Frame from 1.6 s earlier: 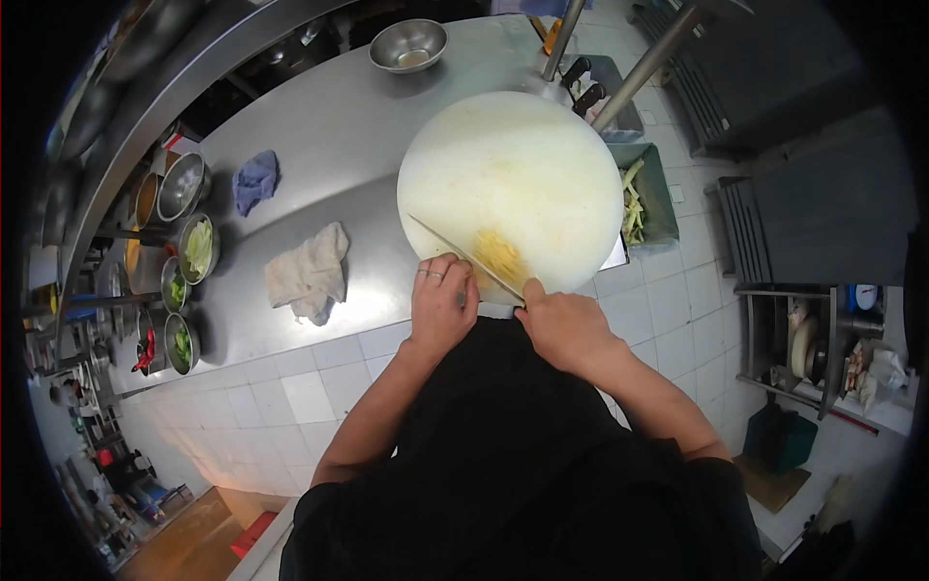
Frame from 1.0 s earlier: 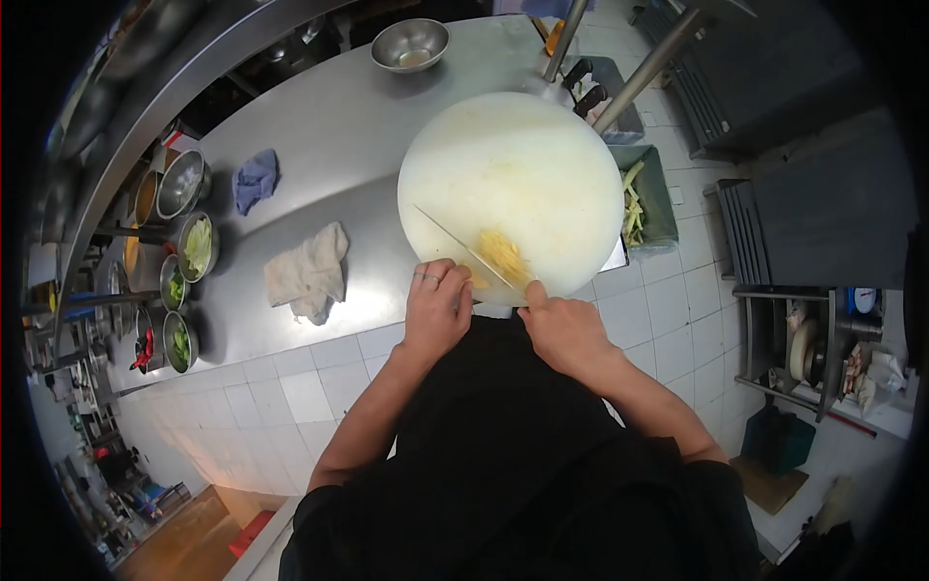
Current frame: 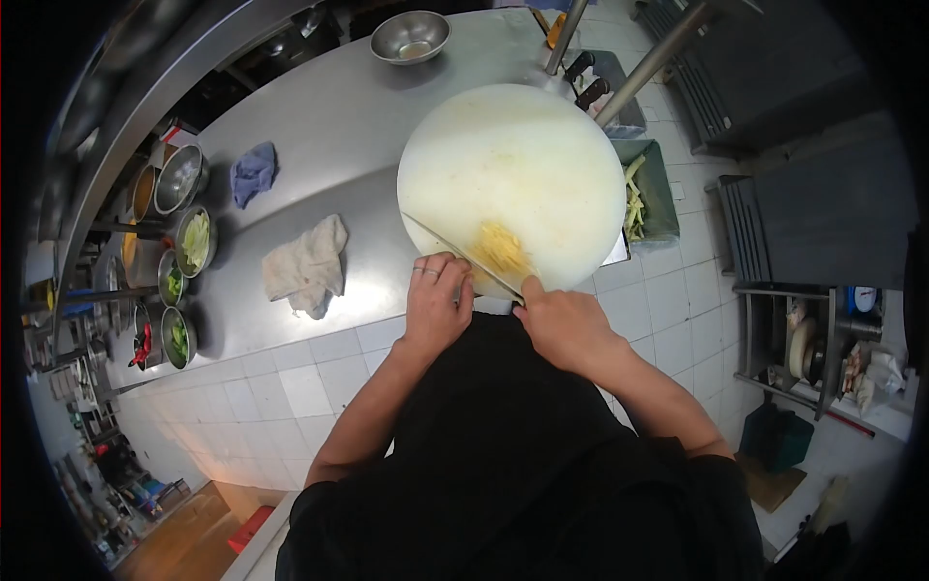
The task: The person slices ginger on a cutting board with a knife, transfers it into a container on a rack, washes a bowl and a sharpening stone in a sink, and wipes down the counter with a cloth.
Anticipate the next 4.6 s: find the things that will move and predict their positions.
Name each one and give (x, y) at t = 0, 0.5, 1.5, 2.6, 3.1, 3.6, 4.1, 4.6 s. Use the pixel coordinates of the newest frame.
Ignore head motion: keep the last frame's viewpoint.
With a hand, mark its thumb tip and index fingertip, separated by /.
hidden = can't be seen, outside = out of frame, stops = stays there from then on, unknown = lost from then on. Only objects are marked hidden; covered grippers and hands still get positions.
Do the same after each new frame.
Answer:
red-handled kitchen knife: (478, 266) (474, 263) (495, 266) (498, 271) (493, 263) (486, 265) (491, 269) (499, 255)
left hand: (465, 274)/(467, 263) (466, 274)/(467, 264) (472, 263)/(475, 259) (468, 263)/(475, 260) (467, 265)/(472, 259) (467, 264)/(473, 260) (466, 266)/(474, 259) (483, 266)/(482, 240)
right hand: (522, 307)/(539, 299) (513, 303)/(531, 293) (541, 308)/(559, 300) (544, 316)/(561, 309) (537, 303)/(553, 295) (530, 306)/(546, 298) (534, 312)/(555, 301) (549, 304)/(567, 291)

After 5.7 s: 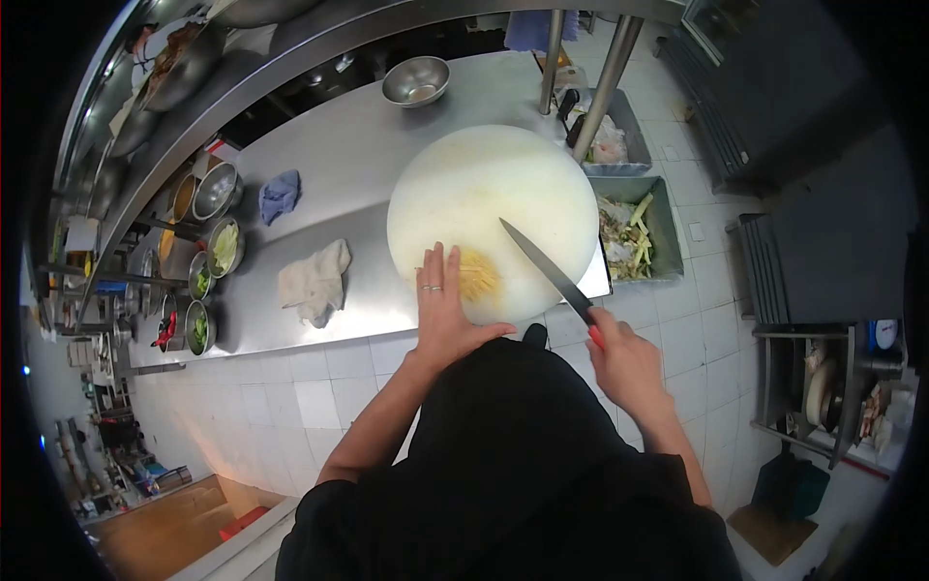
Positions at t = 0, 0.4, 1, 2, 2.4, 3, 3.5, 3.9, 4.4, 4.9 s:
red-handled kitchen knife: (557, 279) (552, 286) (457, 321) (292, 314) (540, 255) (430, 273) hidden hidden hidden hidden
sliced yellow ginger: (476, 273) (478, 275) (475, 275) (339, 229) (307, 288) (289, 392) (249, 478) (235, 493) (225, 488) (184, 488)
left hand: (508, 316)/(452, 243) (508, 293)/(452, 225) (487, 264)/(472, 237) (304, 227)/(322, 202) (276, 285)/(293, 259) (263, 392)/(265, 372) (234, 482)/(230, 469) (225, 502)/(219, 490) (220, 499)/(214, 489) (180, 495)/(176, 486)
right hand: (593, 339)/(599, 311) (587, 333)/(579, 297) (475, 350)/(485, 309) (371, 361)/(355, 303) (548, 307)/(554, 262) (348, 315)/(326, 279) (226, 353)/(224, 332) (236, 426)/(238, 413) (173, 452)/(173, 449) (191, 396)/(195, 391)

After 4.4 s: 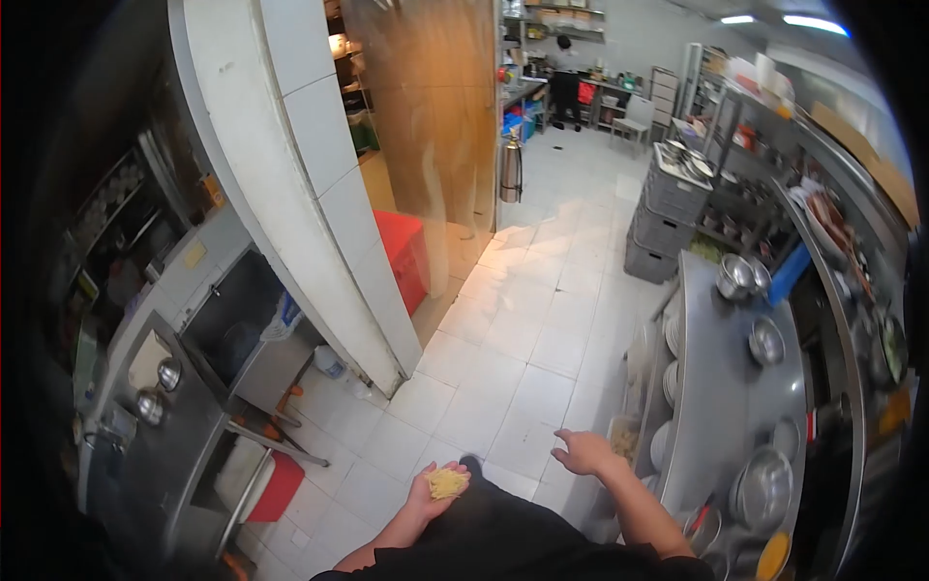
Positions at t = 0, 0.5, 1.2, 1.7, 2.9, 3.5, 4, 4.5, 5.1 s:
sliced yellow ginger: (447, 482) (489, 310) (551, 238) (595, 214) (735, 198) (758, 203) (772, 207) stops
left hand: (432, 459)/(455, 458) (481, 283)/(498, 285) (552, 214)/(564, 219) (596, 196)/(606, 199) (740, 187)/(743, 190) (782, 197)/(779, 201) stops
right hand: (555, 449)/(560, 430) (610, 434)/(611, 434) (624, 332)/(625, 337) (678, 235)/(680, 238) (734, 275)/(732, 280) (728, 275)/(724, 279) (742, 267)/(740, 272) (732, 286)/(730, 291) (742, 280)/(741, 285)

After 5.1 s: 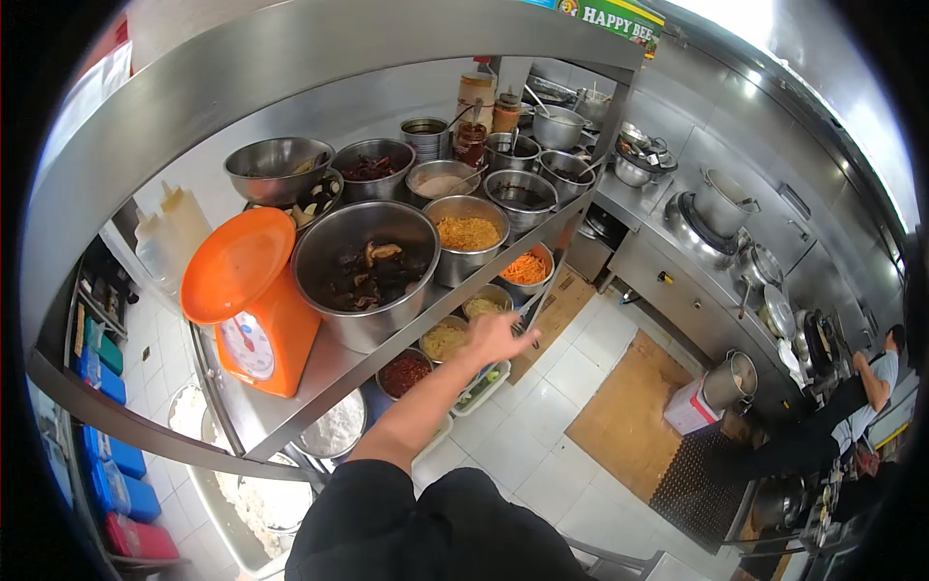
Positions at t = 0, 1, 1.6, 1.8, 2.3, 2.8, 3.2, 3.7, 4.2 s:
left hand: (530, 323)/(516, 314) (428, 522)/(423, 512) (208, 374)/(209, 364) (211, 378)/(211, 380) (217, 390)/(228, 387) outside outside outside unknown
right hand: (550, 552)/(550, 551) (548, 560)/(549, 560) (517, 565)/(516, 570) outside outside outside outside outside outside

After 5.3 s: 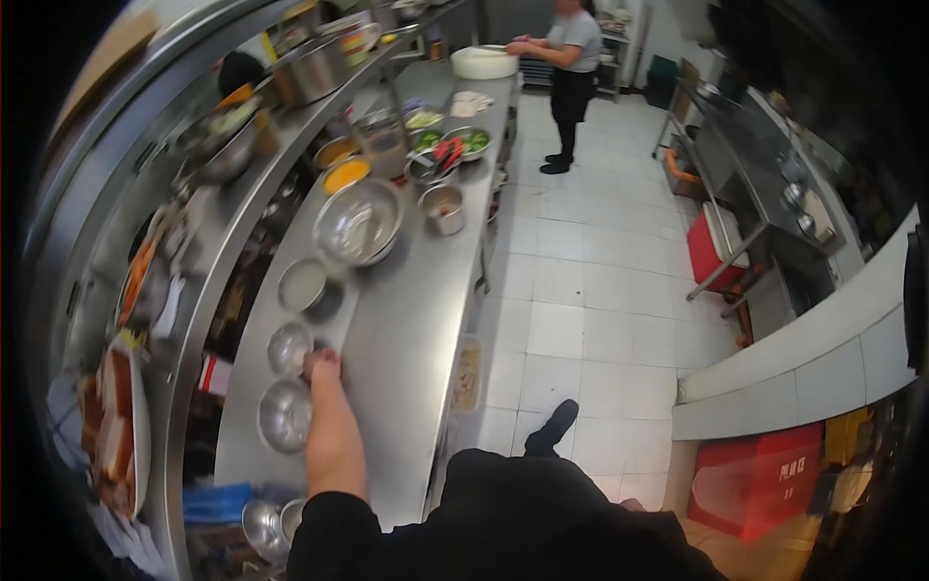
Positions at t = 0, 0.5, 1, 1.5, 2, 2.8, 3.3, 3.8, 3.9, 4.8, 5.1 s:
small steel bowl: (292, 349) (443, 305) (625, 206) (705, 167) (710, 135) (711, 96) (729, 104) (739, 112) (745, 119) (760, 149) (760, 150)
left hand: (308, 346)/(316, 344) (452, 324)/(461, 329) (605, 221)/(607, 227) (688, 164)/(681, 171) (694, 136)/(689, 140) (698, 97)/(698, 99) (718, 104)/(717, 105) (729, 113)/(728, 115) (736, 117)/(734, 120) (754, 119)/(757, 117) (736, 103)/(729, 96)
right hand: (609, 512)/(611, 514) (649, 367)/(647, 375) (661, 208)/(656, 214) (709, 193)/(706, 196) (718, 152)/(719, 156) (771, 196)/(780, 204) (757, 147)/(767, 153) (752, 129)/(751, 136) (750, 128)/(747, 133) (769, 151)/(773, 155) (767, 152)/(769, 157)

